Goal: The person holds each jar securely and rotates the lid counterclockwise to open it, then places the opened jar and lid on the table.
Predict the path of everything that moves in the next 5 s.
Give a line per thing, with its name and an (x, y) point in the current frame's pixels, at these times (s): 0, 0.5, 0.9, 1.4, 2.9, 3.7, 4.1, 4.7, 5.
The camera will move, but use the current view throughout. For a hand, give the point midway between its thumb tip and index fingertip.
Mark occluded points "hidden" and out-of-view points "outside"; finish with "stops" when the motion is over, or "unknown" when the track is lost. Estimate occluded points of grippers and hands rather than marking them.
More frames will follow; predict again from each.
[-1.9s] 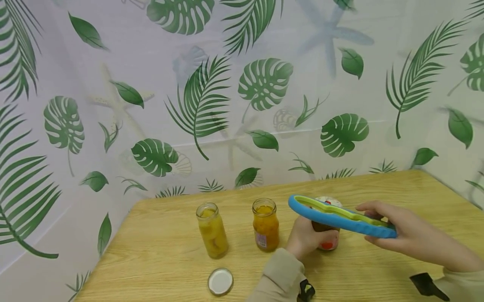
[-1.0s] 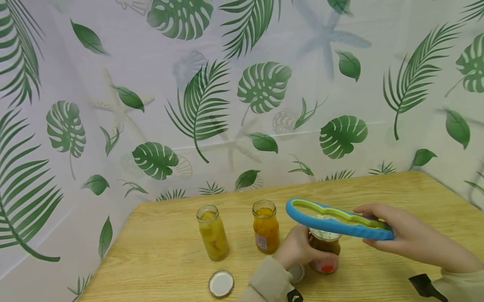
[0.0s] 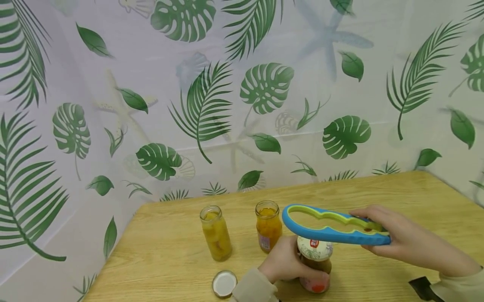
blue and green jar opener: (336, 226) (331, 214) (313, 207) (299, 208) (295, 220) (296, 221) (295, 221) (302, 227) (304, 231)
glass jar with dark contents and red label: (315, 268) (300, 242) (282, 235) (270, 236) (268, 244) (269, 245) (268, 246) (274, 256) (275, 259)
white patterned lid with red logo: (315, 246) (296, 224) (279, 207) (267, 207) (266, 213) (266, 215) (266, 215) (272, 224) (273, 226)
left hand: (327, 249) (310, 229) (295, 216) (282, 214) (280, 216) (281, 217) (280, 219) (289, 228) (289, 230)
right hand: (353, 223) (351, 214) (335, 207) (324, 205) (320, 214) (322, 218) (322, 219) (328, 218) (330, 219)

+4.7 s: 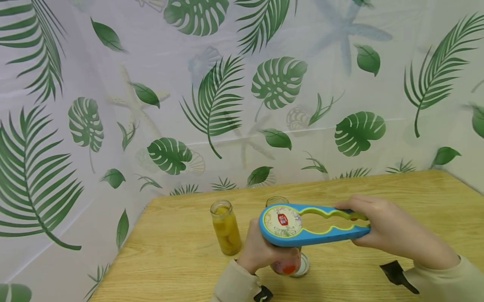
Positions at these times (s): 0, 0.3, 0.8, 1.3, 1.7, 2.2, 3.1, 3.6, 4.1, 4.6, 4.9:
blue and green jar opener: (314, 225) (316, 228) (319, 234) (320, 242) (321, 247) (321, 247) (319, 242) (318, 234) (320, 234) (321, 231) (328, 222)
glass jar with dark contents and red label: (285, 253) (287, 256) (288, 265) (291, 277) (293, 283) (294, 283) (294, 272) (293, 266) (295, 267) (296, 263) (299, 255)
white patterned lid with red logo: (283, 221) (284, 223) (287, 232) (289, 242) (291, 247) (291, 247) (288, 234) (287, 227) (288, 228) (290, 225) (297, 215)
left hand: (300, 225) (301, 227) (303, 237) (301, 248) (303, 253) (304, 254) (304, 253) (305, 245) (306, 246) (310, 243) (311, 234)
right hand: (341, 216) (343, 217) (347, 220) (345, 225) (344, 228) (346, 228) (344, 227) (346, 223) (346, 222) (348, 220) (354, 215)

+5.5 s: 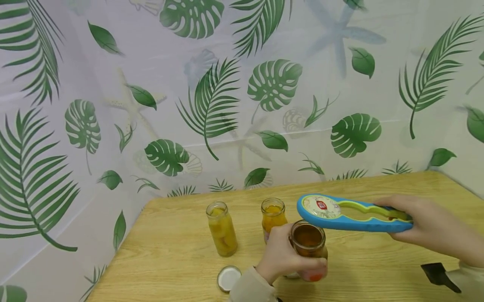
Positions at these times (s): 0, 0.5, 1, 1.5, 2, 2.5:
blue and green jar opener: (353, 216) (381, 214) (394, 217) (395, 217) (396, 224) hidden
glass jar with dark contents and red label: (310, 252) (329, 249) (334, 250) (335, 250) (333, 239) hidden
white patterned lid with red logo: (321, 206) (348, 203) (358, 205) (359, 205) (359, 214) hidden
left hand: (323, 240) (340, 237) (345, 236) (347, 238) (345, 229) unknown
right hand: (376, 212) (402, 214) (414, 217) (417, 216) (417, 222) unknown

